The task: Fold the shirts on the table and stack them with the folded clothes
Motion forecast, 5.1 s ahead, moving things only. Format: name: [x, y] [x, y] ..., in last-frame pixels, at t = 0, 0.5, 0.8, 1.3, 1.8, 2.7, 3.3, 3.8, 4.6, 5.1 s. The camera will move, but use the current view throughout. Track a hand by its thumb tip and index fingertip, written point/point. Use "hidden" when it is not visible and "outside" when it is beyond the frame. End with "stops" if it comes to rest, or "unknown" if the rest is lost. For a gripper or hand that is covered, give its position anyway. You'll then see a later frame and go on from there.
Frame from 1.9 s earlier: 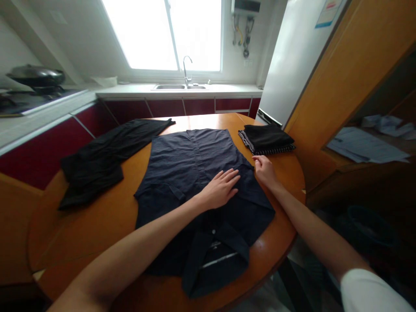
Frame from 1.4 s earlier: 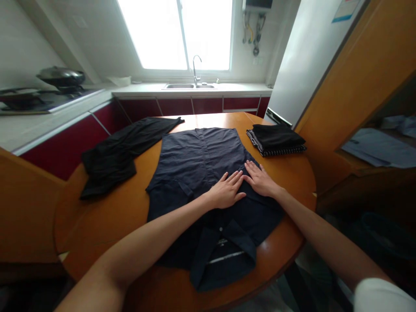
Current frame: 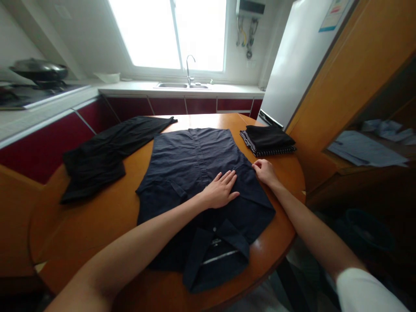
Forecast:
left hand: [240, 194]/[239, 177] [240, 194]/[239, 177] [240, 194]/[239, 177] [240, 195]/[239, 178] [213, 147]/[215, 140] [160, 167]/[170, 174] [161, 169]/[172, 177] [167, 170]/[173, 176] [168, 171]/[174, 176] [142, 164]/[151, 167]
right hand: [253, 165]/[253, 168] [251, 165]/[253, 167] [252, 164]/[254, 167] [254, 164]/[253, 164] [257, 161]/[255, 162] [227, 183]/[226, 182] [223, 180]/[222, 180] [239, 161]/[240, 153] [249, 154]/[248, 150] [249, 167]/[253, 168]

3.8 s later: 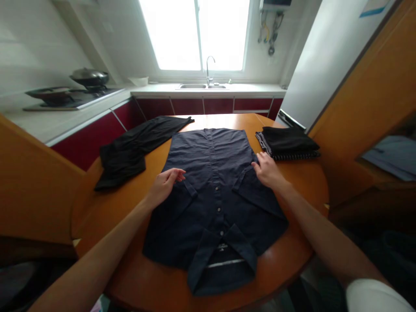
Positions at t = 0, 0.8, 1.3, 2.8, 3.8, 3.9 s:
left hand: [180, 169]/[186, 174] [181, 170]/[187, 174] [158, 161]/[167, 164] [153, 163]/[160, 162] [192, 187]/[191, 173] [194, 189]/[192, 173]
right hand: [252, 164]/[254, 155] [264, 157]/[263, 153] [263, 171]/[268, 172] [268, 157]/[268, 162] [237, 180]/[236, 166] [237, 179]/[237, 165]

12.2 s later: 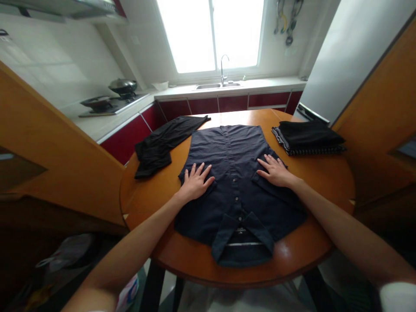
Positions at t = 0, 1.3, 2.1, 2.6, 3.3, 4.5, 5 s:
left hand: [213, 177]/[211, 166] [222, 245]/[231, 233] [217, 212]/[215, 199] [235, 234]/[240, 211] [222, 226]/[226, 206] [221, 220]/[230, 212] [252, 243]/[251, 214]
right hand: [258, 171]/[258, 160] [269, 241]/[261, 238] [261, 209]/[257, 207] [256, 222]/[248, 205] [262, 228]/[259, 206] [261, 210]/[260, 207] [263, 218]/[248, 203]

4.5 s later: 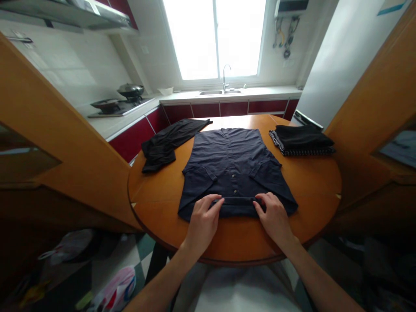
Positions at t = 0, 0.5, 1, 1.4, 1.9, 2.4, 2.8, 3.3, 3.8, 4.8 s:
navy button-up shirt: [233, 174] [233, 173] [233, 174] [233, 174] [233, 173] [233, 173] [234, 174] [234, 182] [233, 171] [229, 162]
left hand: [220, 207]/[229, 201] [247, 229]/[247, 203] [236, 223]/[227, 197] [224, 223]/[219, 199] [224, 222]/[225, 202] [200, 217]/[224, 204] [205, 215]/[220, 210] [205, 231]/[217, 222] [206, 176]/[207, 175] [212, 157]/[209, 157]
right hand: [256, 201]/[255, 199] [257, 205]/[244, 193] [243, 217]/[240, 196] unknown

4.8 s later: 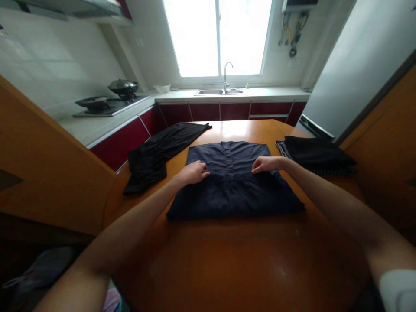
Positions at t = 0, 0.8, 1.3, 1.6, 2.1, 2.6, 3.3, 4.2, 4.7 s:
left hand: [211, 175]/[209, 174] [243, 199]/[244, 183] unknown
right hand: [252, 176]/[256, 176] [265, 171]/[269, 175] [270, 170]/[270, 171] [257, 178]/[255, 169] [254, 185]/[256, 173] [269, 173]/[268, 173] [267, 169]/[267, 167] [276, 201]/[271, 186] [297, 209]/[281, 201]

